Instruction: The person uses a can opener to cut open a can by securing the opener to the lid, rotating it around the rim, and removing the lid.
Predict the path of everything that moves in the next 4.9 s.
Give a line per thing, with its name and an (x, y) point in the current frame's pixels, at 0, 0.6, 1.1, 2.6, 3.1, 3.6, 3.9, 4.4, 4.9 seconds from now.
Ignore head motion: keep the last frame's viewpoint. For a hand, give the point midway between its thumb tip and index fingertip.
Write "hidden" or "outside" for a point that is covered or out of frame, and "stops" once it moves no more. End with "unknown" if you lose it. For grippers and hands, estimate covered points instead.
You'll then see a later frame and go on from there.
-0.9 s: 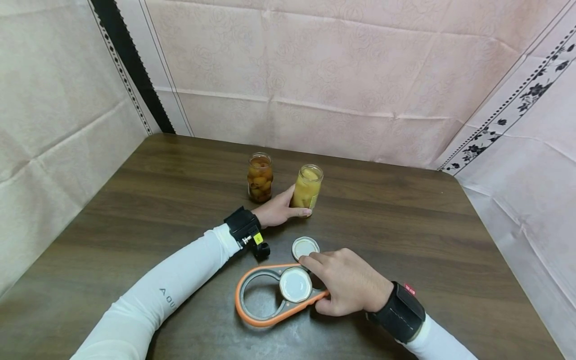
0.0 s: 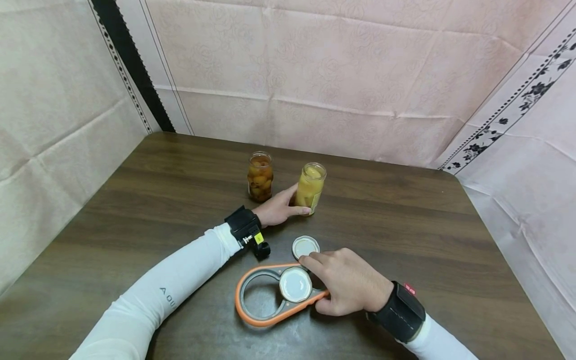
orange and gray jar opener: (282, 293) (281, 293) (282, 293) (285, 283) (280, 283) (277, 278) stops
white metal jar lid: (295, 285) (295, 285) (295, 285) (297, 277) (290, 280) (284, 277) (282, 274) stops
left hand: (310, 198) (306, 191) (305, 192) (285, 218) (279, 222) (270, 221) stops

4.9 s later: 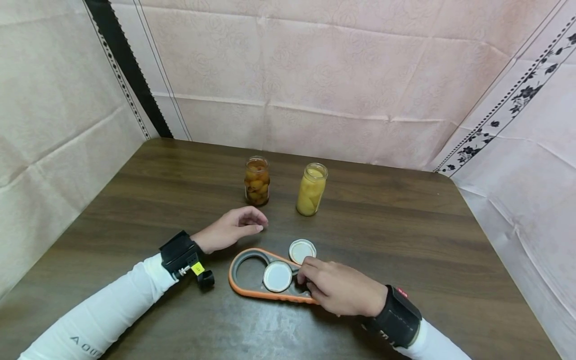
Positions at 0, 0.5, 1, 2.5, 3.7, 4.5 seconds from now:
orange and gray jar opener: (273, 277) (274, 274) (274, 274) (271, 275) (274, 265) (291, 254)
right hand: (301, 286) (302, 290) (302, 289) (299, 290) (299, 281) (326, 267)

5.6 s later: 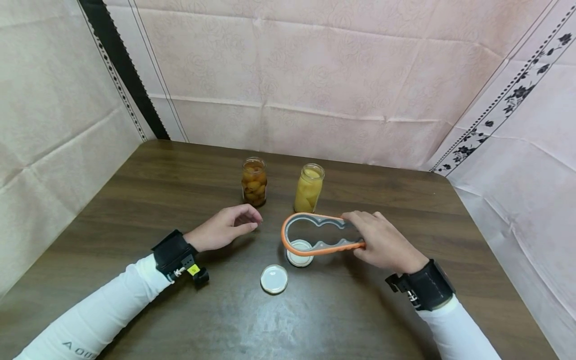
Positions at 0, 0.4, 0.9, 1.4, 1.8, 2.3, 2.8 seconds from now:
orange and gray jar opener: (322, 234) (332, 229) (341, 226) (344, 227) stops
right hand: (344, 233) (354, 229) (362, 229) (365, 232) (364, 235) (369, 236) (369, 235)

